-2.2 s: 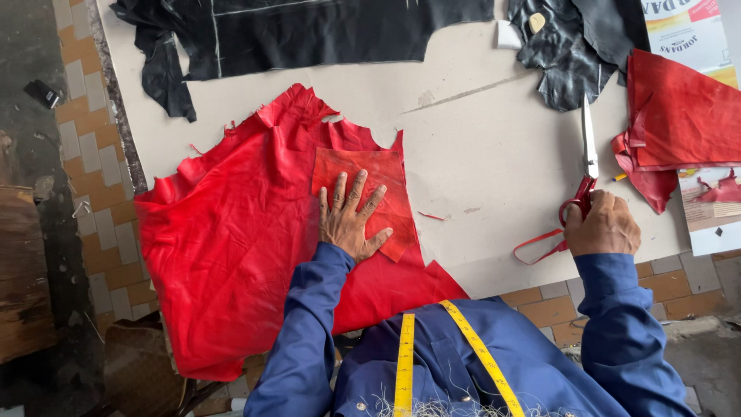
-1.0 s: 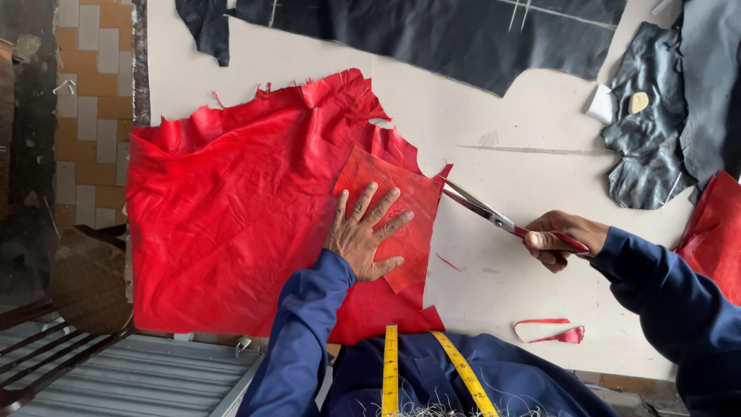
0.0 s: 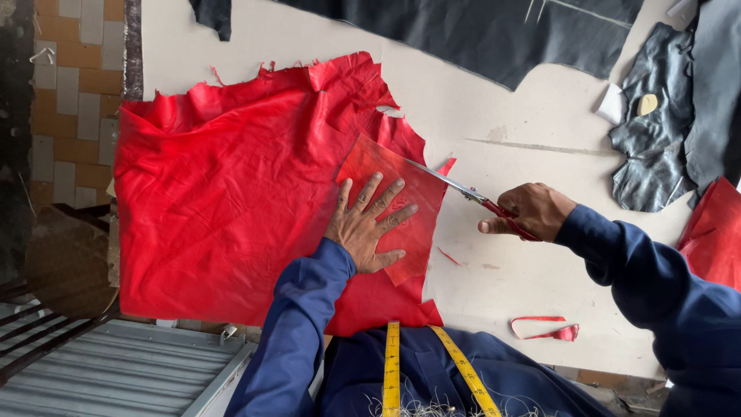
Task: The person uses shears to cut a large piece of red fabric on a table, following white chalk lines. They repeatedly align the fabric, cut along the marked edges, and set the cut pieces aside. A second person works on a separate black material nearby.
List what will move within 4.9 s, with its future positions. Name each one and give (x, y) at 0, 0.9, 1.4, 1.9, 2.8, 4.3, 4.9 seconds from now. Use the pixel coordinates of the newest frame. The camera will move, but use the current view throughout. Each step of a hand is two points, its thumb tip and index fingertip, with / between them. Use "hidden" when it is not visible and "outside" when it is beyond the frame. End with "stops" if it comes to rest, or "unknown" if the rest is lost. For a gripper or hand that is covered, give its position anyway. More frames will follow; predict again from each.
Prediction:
red-handled shears: (477, 198) (458, 188) (437, 181) (436, 182) (491, 270) (469, 267) (467, 248)
right hand: (484, 231)/(521, 231) (455, 221)/(491, 218) (434, 209)/(472, 212) (432, 206)/(469, 211) (515, 289)/(538, 288) (491, 297)/(522, 271) (501, 271)/(520, 236)

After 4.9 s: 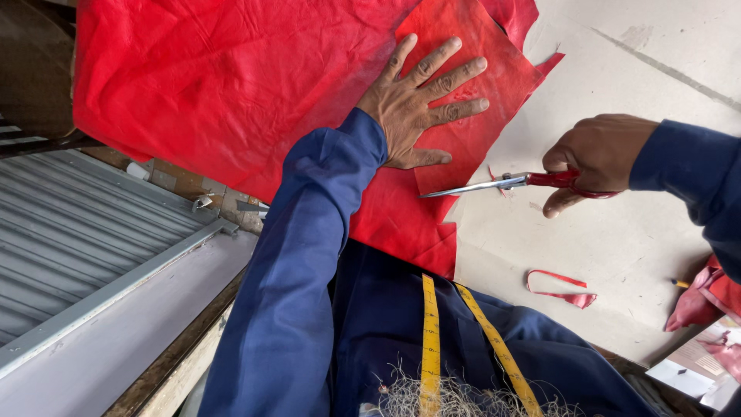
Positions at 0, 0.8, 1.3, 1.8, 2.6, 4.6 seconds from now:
red-handled shears: (515, 181) (515, 202) (458, 255) (467, 252) (467, 266) (649, 250)
left hand: (448, 163)/(485, 102) (451, 161)/(490, 99) (477, 149)/(519, 94) (488, 145)/(534, 94) (475, 152)/(516, 104) unknown
right hand: (546, 220)/(587, 187) (537, 247)/(564, 216) (452, 288)/(461, 300) (445, 291)/(469, 293) (464, 302)/(464, 311) outside

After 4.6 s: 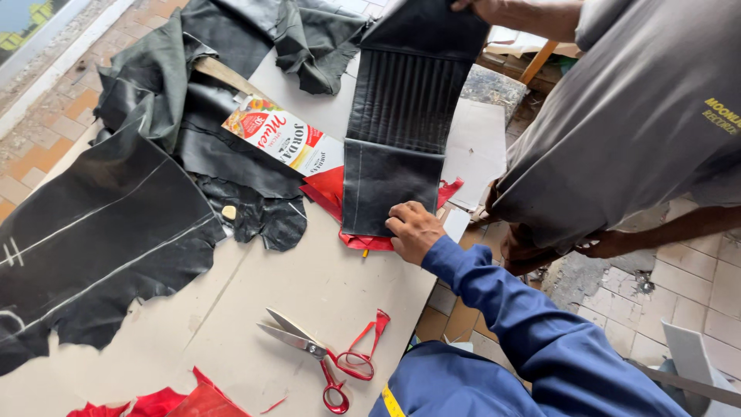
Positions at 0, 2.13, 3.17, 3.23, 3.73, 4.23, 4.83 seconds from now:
red-handled shears: (321, 351) (321, 351) (321, 351) (321, 351) (309, 352) (308, 337) (319, 324)
right hand: (397, 236)/(392, 225) (507, 193)/(464, 171) (340, 363)/(329, 343) (334, 360)/(323, 339) (326, 395)/(328, 371) (326, 375)/(333, 357) (329, 362)/(348, 351)

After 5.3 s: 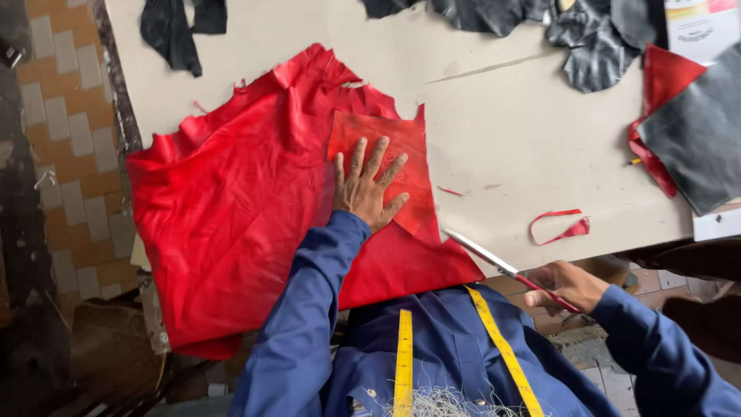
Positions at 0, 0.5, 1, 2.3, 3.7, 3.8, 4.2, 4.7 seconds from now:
red-handled shears: (507, 269) (486, 266) (463, 267) (442, 270) (402, 237) (400, 235) (396, 231) (435, 256)
left hand: (404, 198)/(403, 155) (402, 204)/(400, 162) (404, 206)/(402, 165) (375, 189)/(406, 169) (414, 182)/(414, 152) (416, 183)/(419, 155) (419, 171)/(413, 145) (417, 183)/(414, 154)
right hand: (526, 302)/(532, 298) (498, 307)/(529, 293) (465, 301)/(495, 286) (449, 301)/(476, 309) (407, 262)/(436, 274) (404, 258)/(431, 270) (397, 255)/(430, 267) (448, 283)/(470, 292)

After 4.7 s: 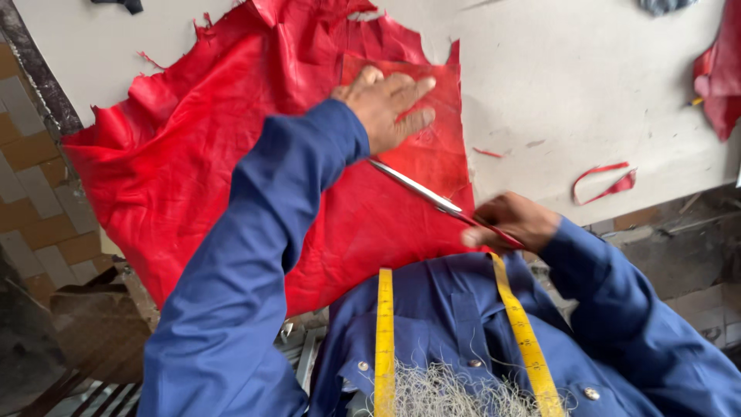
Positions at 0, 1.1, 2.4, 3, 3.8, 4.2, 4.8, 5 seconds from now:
red-handled shears: (449, 208) (506, 219) (468, 176) (468, 170) (475, 83) (492, 50) (379, 209) (362, 216)
left hand: (430, 120)/(424, 77) (478, 174)/(475, 159) (450, 157)/(449, 146) (450, 158)/(445, 149) (462, 175)/(453, 162) (462, 181)/(450, 163) (221, 105)/(216, 76) (210, 115)/(199, 79)
right hand: (465, 241)/(485, 244) (518, 251)/(514, 261) (450, 176)/(454, 202) (452, 169)/(454, 194) (502, 103)/(541, 101) (516, 68)/(548, 66) (343, 254)/(386, 256) (316, 255)/(359, 259)

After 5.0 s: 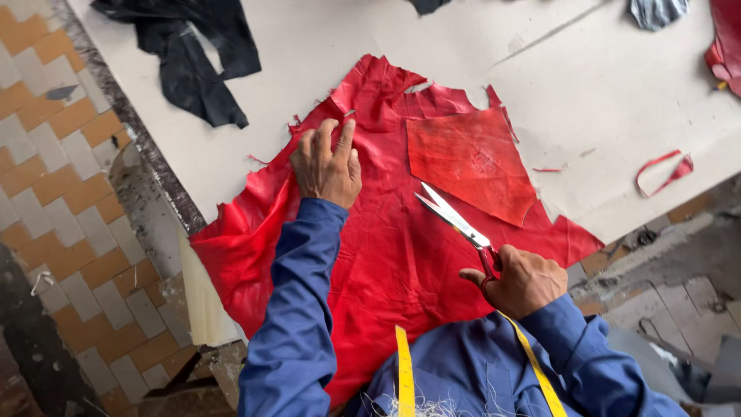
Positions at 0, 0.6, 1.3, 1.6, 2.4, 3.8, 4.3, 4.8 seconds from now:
red-handled shears: (479, 241) (463, 239) (427, 234) (414, 235) (411, 204) (658, 122) stops
orange-red pentagonal leather piece: (470, 162) (470, 162) (470, 162) (470, 162) (470, 162) (422, 152) (456, 126) (693, 97)
darker red cut leather piece: (727, 29) (727, 29) (727, 29) (727, 29) (727, 29) (727, 29) (727, 29) outside
left hand: (355, 158)/(353, 126) (356, 155)/(350, 120) (355, 148)/(353, 111) (356, 146)/(353, 108) (357, 142)/(357, 104) (427, 121)/(412, 98) (470, 99)/(455, 86) outside
right hand: (463, 278)/(508, 278) (444, 274)/(489, 282) (415, 262)/(429, 283) (411, 254)/(410, 283) (402, 221)/(401, 250) outside outside outside

